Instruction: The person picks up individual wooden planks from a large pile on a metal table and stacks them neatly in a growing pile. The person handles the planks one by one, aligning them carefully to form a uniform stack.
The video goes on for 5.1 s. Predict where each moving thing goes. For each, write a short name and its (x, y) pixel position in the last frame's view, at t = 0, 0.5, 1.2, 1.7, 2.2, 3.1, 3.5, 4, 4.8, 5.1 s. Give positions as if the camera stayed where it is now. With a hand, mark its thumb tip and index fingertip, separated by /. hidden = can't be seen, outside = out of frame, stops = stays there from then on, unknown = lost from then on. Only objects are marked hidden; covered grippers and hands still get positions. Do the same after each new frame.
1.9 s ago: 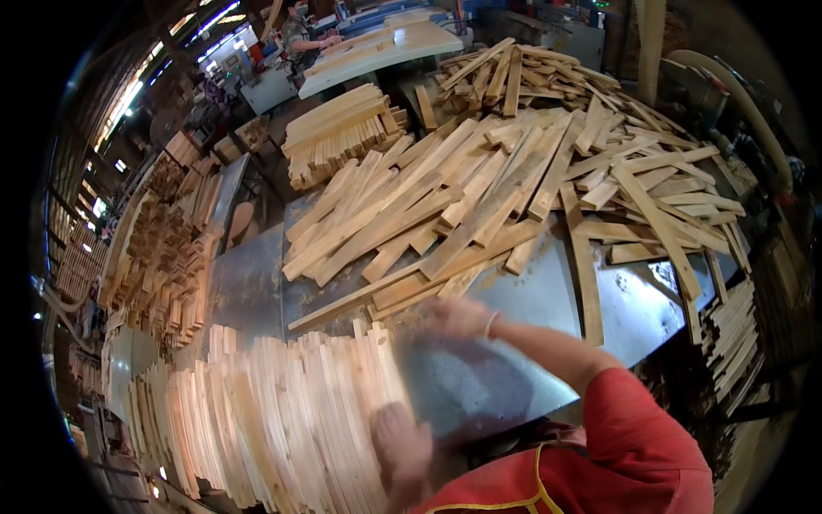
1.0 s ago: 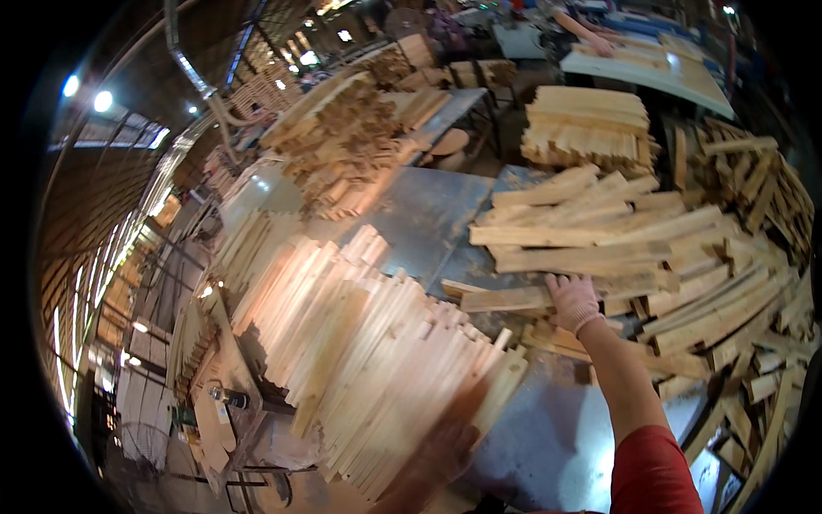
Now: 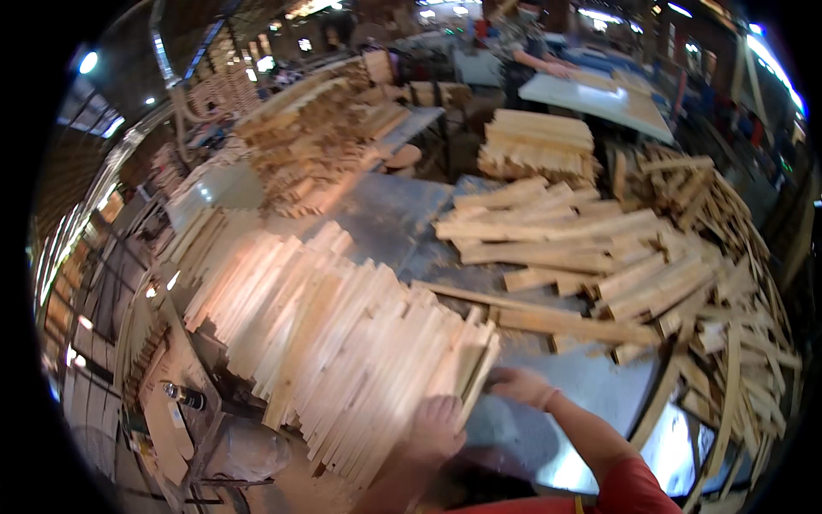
wooden plank: (578, 326) (551, 314) (470, 392) hidden hidden hidden hidden hidden hidden hidden
wooden plank: (495, 299) (495, 299) (491, 294) (544, 353) (493, 383) hidden hidden hidden hidden hidden
wooden plank: hidden hidden hidden (562, 336) (562, 336) (573, 330) (590, 343) (499, 428) (518, 430) hidden
wooden plank: hidden hidden hidden hidden hidden hidden hidden (731, 407) (674, 376) (579, 394)
left hand: (464, 431)/(457, 400) (466, 427)/(464, 404) (461, 427)/(462, 406) (467, 429)/(462, 398) (475, 429)/(470, 400) (474, 432)/(470, 405) (477, 428)/(475, 400) (481, 437)/(480, 405) (627, 452)/(622, 427) (583, 437)/(567, 425)
right hand: (492, 389)/(487, 378) (584, 350)/(581, 329) (529, 324)/(533, 290) (546, 412)/(562, 386) (517, 414)/(513, 390) (535, 351)/(532, 310) (586, 362)/(589, 322) (482, 432)/(484, 419) (665, 408)/(679, 375) (670, 354)/(687, 346)

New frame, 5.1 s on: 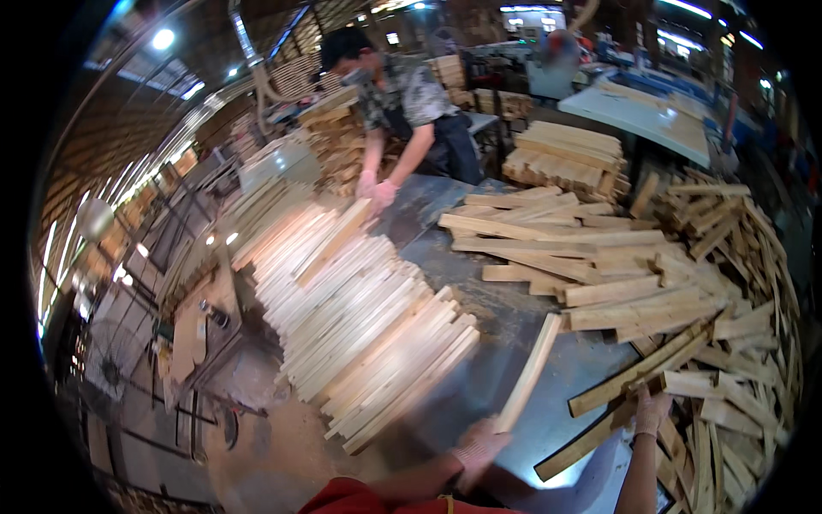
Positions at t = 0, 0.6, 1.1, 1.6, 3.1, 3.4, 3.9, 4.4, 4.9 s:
wooden plank: (520, 392) (421, 395) (419, 398) hidden hidden hidden hidden hidden hidden
wooden plank: hidden hidden (495, 425) (431, 394) hidden hidden hidden hidden hidden
pair of wooden planks: hidden hidden hidden hidden hidden (706, 480) (698, 478) (591, 469) (492, 415)
wooden plank: hidden hidden hidden hidden hidden hidden hidden (607, 429) (568, 459)
left hand: (510, 437)/(504, 421) (417, 420)/(417, 393) (489, 440)/(487, 432) (447, 418)/(447, 386) (439, 468)/(445, 435) (474, 487)/(491, 464) outside/(558, 489) (570, 471)/(570, 467) (425, 476)/(419, 456)
right hand: (645, 388)/(669, 385) (658, 384)/(674, 377) (453, 439)/(461, 418) (610, 448)/(627, 433) (518, 436)/(532, 418) (675, 452)/(702, 438) (695, 448)/(712, 444) (607, 450)/(624, 440) (507, 399)/(512, 400)

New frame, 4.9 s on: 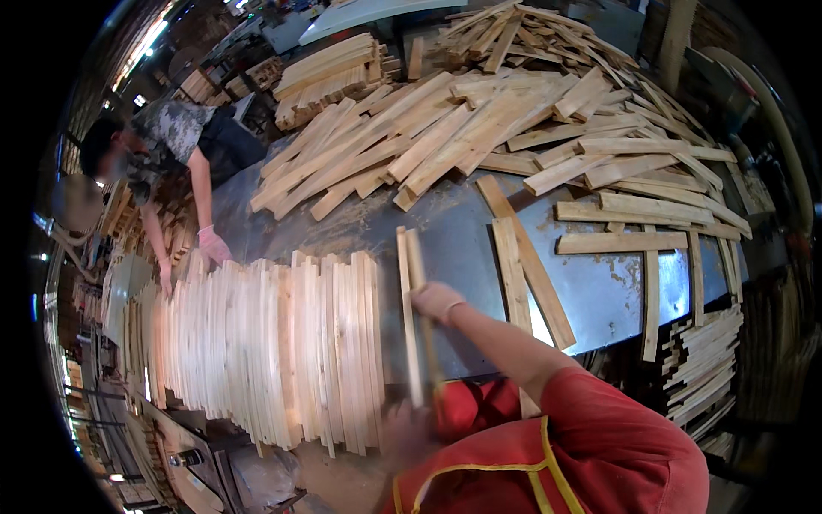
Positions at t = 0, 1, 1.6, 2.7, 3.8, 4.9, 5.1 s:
wooden plank: (514, 296) (503, 264) (453, 309) hidden hidden hidden hidden
wooden plank: (527, 263) (527, 263) (480, 316) hidden hidden hidden hidden
wooden plank: (623, 242) (604, 240) (522, 305) (691, 384) hidden hidden hidden
wooden plank: (650, 296) (650, 296) (650, 296) (650, 296) (555, 285) hidden hidden
wooden plank: (696, 276) (696, 276) (696, 276) (696, 276) (671, 282) hidden hidden
wooden plank: hidden hidden hidden hidden hidden (396, 350) (376, 357)
left hand: (425, 413)/(405, 403) (521, 307)/(496, 278) (460, 366)/(446, 324) (531, 303)/(533, 266) (555, 327)/(530, 301) (392, 439)/(404, 433) (387, 448)/(387, 439)
right hand: (414, 296)/(421, 294) (594, 271)/(600, 269) (484, 310)/(479, 304) (692, 377)/(692, 377) (665, 314)/(650, 309) (445, 348)/(431, 332) (397, 329)/(391, 325)

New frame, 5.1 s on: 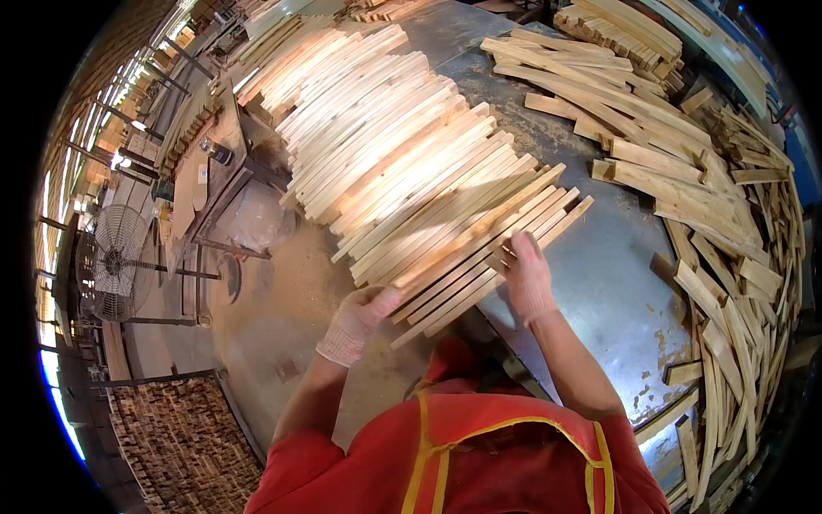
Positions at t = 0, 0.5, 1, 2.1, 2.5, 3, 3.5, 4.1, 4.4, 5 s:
wooden plank: (469, 234) (474, 243) (490, 236) (452, 208) (438, 142) (445, 202) (361, 129) (347, 130) (347, 130) hidden
wooden plank: hidden (564, 290) (547, 273) (548, 260) (522, 218) (453, 195) (370, 131) (355, 137) (355, 137) hidden
bundle of wooden planks: hidden hidden hidden hidden hidden hidden (500, 248) (491, 257) (509, 267) (603, 157)
left hand: (395, 299)/(400, 292) (378, 294)/(386, 305) (422, 284)/(434, 260) (416, 232)/(416, 193) (378, 66)/(404, 76) (452, 202)/(440, 199) (374, 116)/(371, 106) (373, 289)/(364, 267) (410, 342)/(415, 330) (549, 193)/(534, 141)
right hand: (512, 238)/(508, 230) (546, 290)/(568, 272) (531, 266)/(545, 257) (534, 257)/(550, 245) (511, 231)/(521, 215) (424, 234)/(447, 217) (535, 285)/(565, 276) (467, 269)/(507, 259) (506, 270)/(537, 259) (565, 188)/(597, 160)

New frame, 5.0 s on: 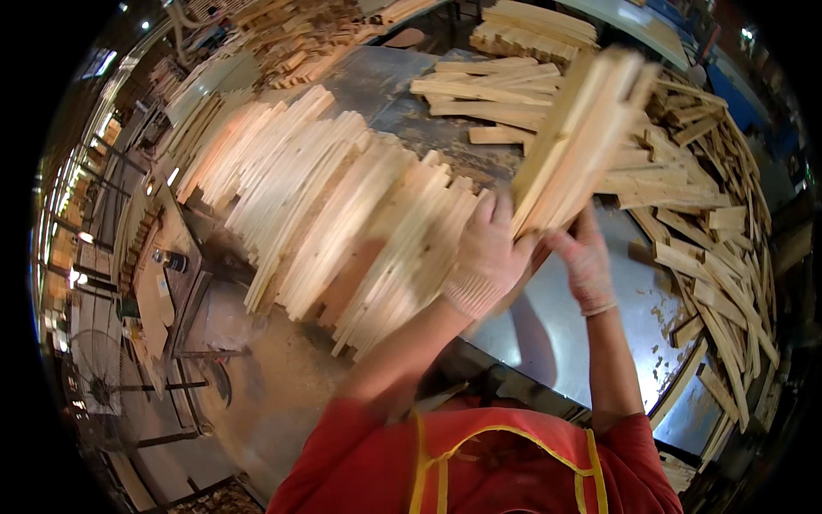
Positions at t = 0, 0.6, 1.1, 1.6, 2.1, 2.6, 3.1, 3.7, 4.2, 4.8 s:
bundle of wooden planks: (559, 180) (402, 260) (398, 232) hidden hidden hidden hidden hidden hidden hidden
wooden plank: hidden hidden (606, 143) (617, 149) (625, 184) (548, 248) (467, 276) stops
wooden plank: hidden hidden (635, 169) (653, 175) (653, 211) (595, 282) (477, 276) (474, 284) stops
wooden plank: hidden hidden hidden hidden (623, 212) (623, 212) (623, 212) (619, 221) (556, 271) hidden
wooden plank: hidden hidden hidden hidden hidden (631, 236) (631, 236) (631, 236) (631, 236) (611, 252)
left hand: (525, 238)/(496, 192) (365, 276)/(371, 253) (420, 246)/(423, 209) (549, 175)/(547, 149) (570, 243)/(559, 229) (488, 331)/(482, 328) (448, 436)/(484, 406) (685, 429)/(704, 429) (600, 337)/(689, 289) outside/(577, 501)
right hand: (542, 232)/(558, 190) (422, 295)/(425, 267) (389, 271)/(390, 259) (631, 212)/(631, 214) (586, 259)/(583, 264) (570, 294)/(576, 290) (443, 321)/(466, 300) (632, 210)/(647, 215) (551, 268)/(556, 262) (598, 264)/(613, 256)

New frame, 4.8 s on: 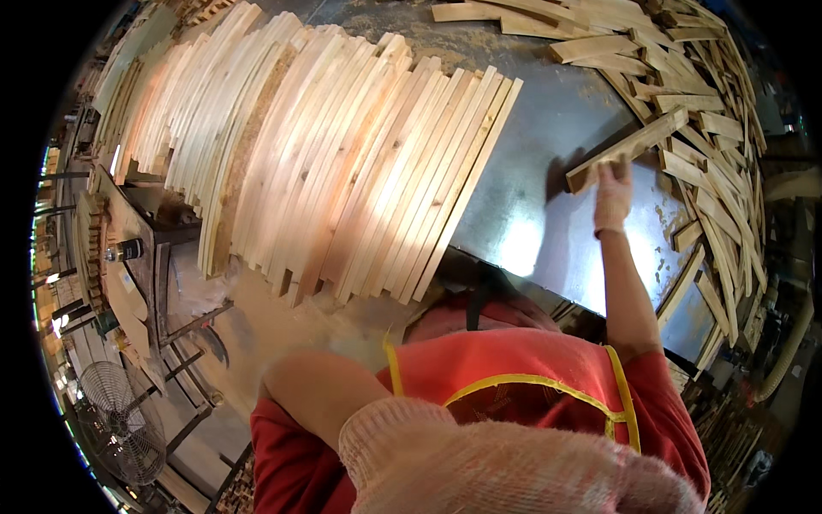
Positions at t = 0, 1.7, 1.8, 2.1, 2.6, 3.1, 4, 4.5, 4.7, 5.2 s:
wooden plank: hidden (479, 163) (478, 167) (452, 122) (260, 145) hidden hidden hidden hidden hidden
wooden plank: (665, 306) (665, 306) (665, 306) (665, 306) (665, 306) (665, 306) (648, 297) (525, 185) (470, 181) hidden
left hand: outside (457, 224)/(440, 196) (455, 221)/(440, 194) (450, 157)/(437, 152) (247, 190)/(222, 165) (441, 221)/(442, 172) (477, 200)/(462, 170) (494, 234)/(492, 209) (454, 228)/(450, 189) (673, 204)/(687, 175)
right hand: (603, 159)/(617, 152) (498, 79)/(504, 50) (508, 72)/(513, 48) (486, 205)/(491, 165) (500, 227)/(504, 203) (666, 156)/(662, 157) (640, 296)/(645, 299) (530, 231)/(531, 213) (617, 232)/(605, 224) (702, 251)/(696, 247)

